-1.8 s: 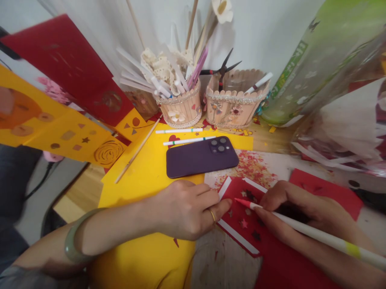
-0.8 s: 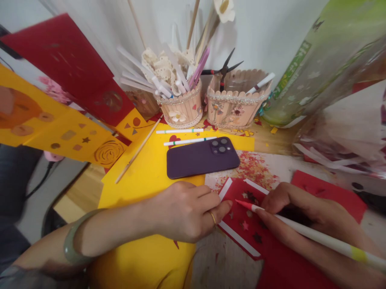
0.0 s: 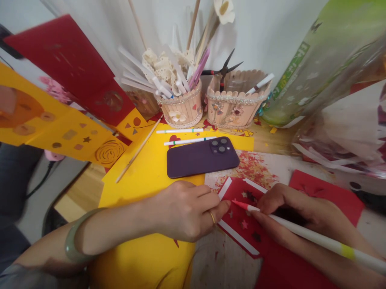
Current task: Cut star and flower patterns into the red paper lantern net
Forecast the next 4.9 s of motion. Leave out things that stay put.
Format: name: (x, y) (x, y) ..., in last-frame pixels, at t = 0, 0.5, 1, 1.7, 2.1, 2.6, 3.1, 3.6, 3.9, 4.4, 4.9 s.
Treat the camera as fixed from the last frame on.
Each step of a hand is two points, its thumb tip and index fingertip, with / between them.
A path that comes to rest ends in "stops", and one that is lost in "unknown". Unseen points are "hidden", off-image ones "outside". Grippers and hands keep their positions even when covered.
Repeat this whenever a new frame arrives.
white marker with pink tip: (306, 234) (307, 233) (307, 234) (309, 235) (311, 236) (314, 234) (319, 232) (312, 233) stops
right hand: (249, 212)/(265, 225) (250, 215)/(263, 224) (253, 213)/(266, 227) (252, 211)/(268, 227) (253, 211)/(270, 227) (255, 207)/(272, 225) (261, 210)/(275, 225) (255, 207)/(272, 226) stops

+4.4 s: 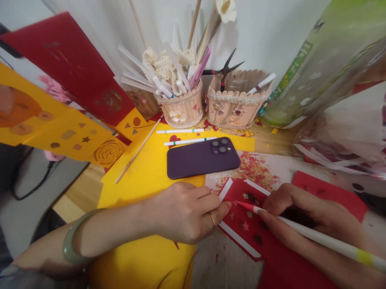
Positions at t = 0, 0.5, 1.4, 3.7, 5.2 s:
white marker with pink tip: (315, 236) (316, 235) (320, 239) (316, 235) outside
left hand: (223, 213)/(226, 206) (223, 213)/(226, 206) (223, 212)/(227, 205) (221, 213)/(226, 206) (212, 204)/(225, 213)
right hand: (258, 209)/(273, 227) (256, 209)/(272, 227) (257, 212)/(277, 231) (260, 207)/(278, 226) (292, 205)/(327, 227)

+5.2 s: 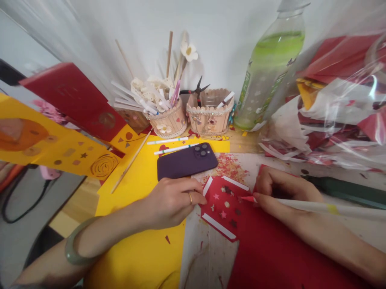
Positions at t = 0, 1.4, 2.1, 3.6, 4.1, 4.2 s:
white marker with pink tip: (308, 206) (298, 208) (282, 224) hidden (296, 191) (302, 191)
left hand: (194, 197)/(206, 204) (199, 206)/(214, 209) (206, 210)/(209, 212) (192, 192)/(205, 185) (211, 186)/(225, 181) (215, 185)/(228, 181)
right hand: (252, 190)/(275, 201) (245, 191)/(261, 202) (233, 211)/(245, 221) unknown

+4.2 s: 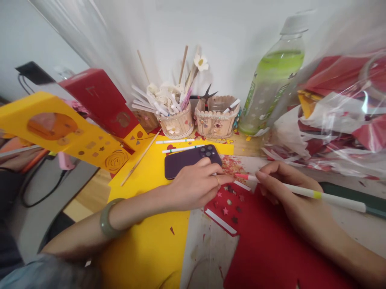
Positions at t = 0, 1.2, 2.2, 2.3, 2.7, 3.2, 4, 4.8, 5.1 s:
white marker with pink tip: (299, 191) (282, 204) (281, 201) (282, 202) (283, 203) (294, 190) (288, 194) stops
left hand: (218, 184)/(231, 181) (224, 183)/(225, 183) (228, 182)/(224, 186) (227, 182)/(224, 186) (227, 189)/(216, 189) (226, 195)/(232, 195) stops
right hand: (255, 171)/(262, 186) (244, 181)/(234, 183) (244, 180)/(235, 183) (244, 180)/(235, 183) (246, 182)/(236, 184) (247, 183)/(255, 190) (246, 188)/(256, 197) stops

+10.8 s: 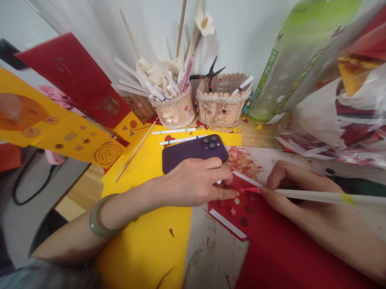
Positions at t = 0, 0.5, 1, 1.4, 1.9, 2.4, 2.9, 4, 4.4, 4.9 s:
white marker with pink tip: (316, 197) (319, 195) (322, 195) (355, 198) (352, 203) (341, 194) (341, 203) (346, 208) (334, 210) (343, 223)
white marker cap: hidden hidden hidden hidden (212, 159) (226, 175) (231, 181) (233, 185) (237, 187) (243, 198)
left hand: (234, 195)/(235, 193) (233, 194)/(236, 193) (229, 190)/(236, 192) (209, 156)/(230, 152) (225, 163)/(222, 161) (236, 182)/(235, 171) (235, 190)/(240, 182) (238, 192)/(245, 183) (239, 192)/(248, 186) (249, 201)/(257, 193)
right hand: (260, 185)/(276, 199) (264, 183)/(280, 198) (264, 184)/(280, 198) (289, 170)/(290, 178) (297, 178)/(295, 185) (313, 166)/(305, 196) (310, 175)/(308, 202) (312, 179)/(309, 203) (294, 185)/(293, 203) (286, 187)/(274, 206)

